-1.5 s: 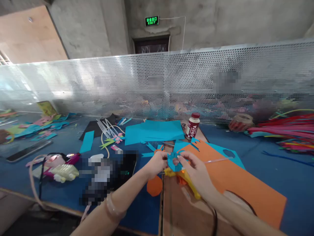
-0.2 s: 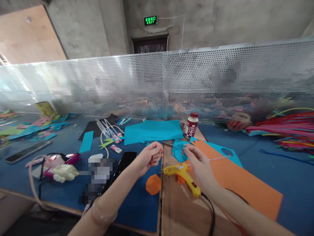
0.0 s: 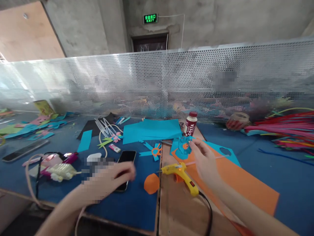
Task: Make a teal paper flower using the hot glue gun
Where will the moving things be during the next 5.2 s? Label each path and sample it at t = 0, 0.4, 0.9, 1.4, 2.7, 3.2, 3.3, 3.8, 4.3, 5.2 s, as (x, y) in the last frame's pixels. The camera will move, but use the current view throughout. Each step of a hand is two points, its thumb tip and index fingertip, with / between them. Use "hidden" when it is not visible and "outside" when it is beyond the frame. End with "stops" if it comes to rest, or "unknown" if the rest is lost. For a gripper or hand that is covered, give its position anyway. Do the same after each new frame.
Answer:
teal paper flower: (184, 146) (186, 143) (176, 155) (174, 150) (175, 157) (176, 159) (175, 159) (174, 160) (174, 158) (174, 157)
right hand: (190, 142)/(188, 146) (190, 138)/(190, 140) (181, 150)/(181, 152) (180, 149)/(180, 148) (179, 158)/(177, 154) (179, 158)/(177, 157) (179, 157)/(178, 157) (179, 157)/(178, 159) (179, 156)/(178, 155) (180, 157)/(177, 155)

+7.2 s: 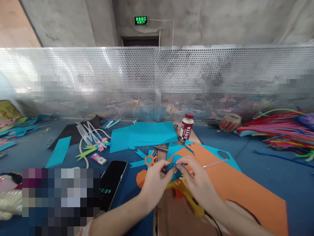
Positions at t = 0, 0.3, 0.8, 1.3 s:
right hand: (178, 163)/(175, 166) (180, 162)/(178, 167) (177, 168)/(177, 163) (174, 168)/(173, 163)

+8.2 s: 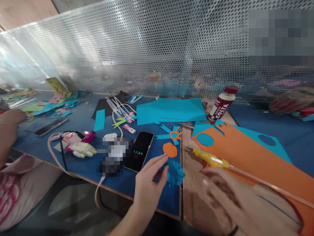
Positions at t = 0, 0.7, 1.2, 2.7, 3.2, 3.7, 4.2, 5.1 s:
teal paper flower: (175, 173) (181, 176) (179, 171) (178, 169) (180, 174) (171, 172) (171, 181) (174, 186)
left hand: (165, 167)/(170, 158) (170, 171)/(177, 162) (171, 167)/(166, 161) (180, 177)/(180, 165) (174, 179)/(173, 156) (166, 176)/(168, 159) (162, 178)/(172, 169) (162, 198)/(170, 188)

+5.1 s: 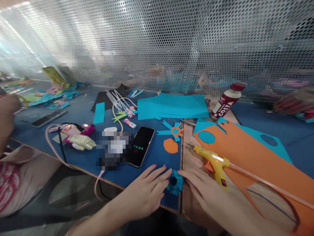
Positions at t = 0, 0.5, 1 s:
right hand: (190, 181)/(175, 176) (184, 177)/(177, 167) (182, 169)/(172, 164)

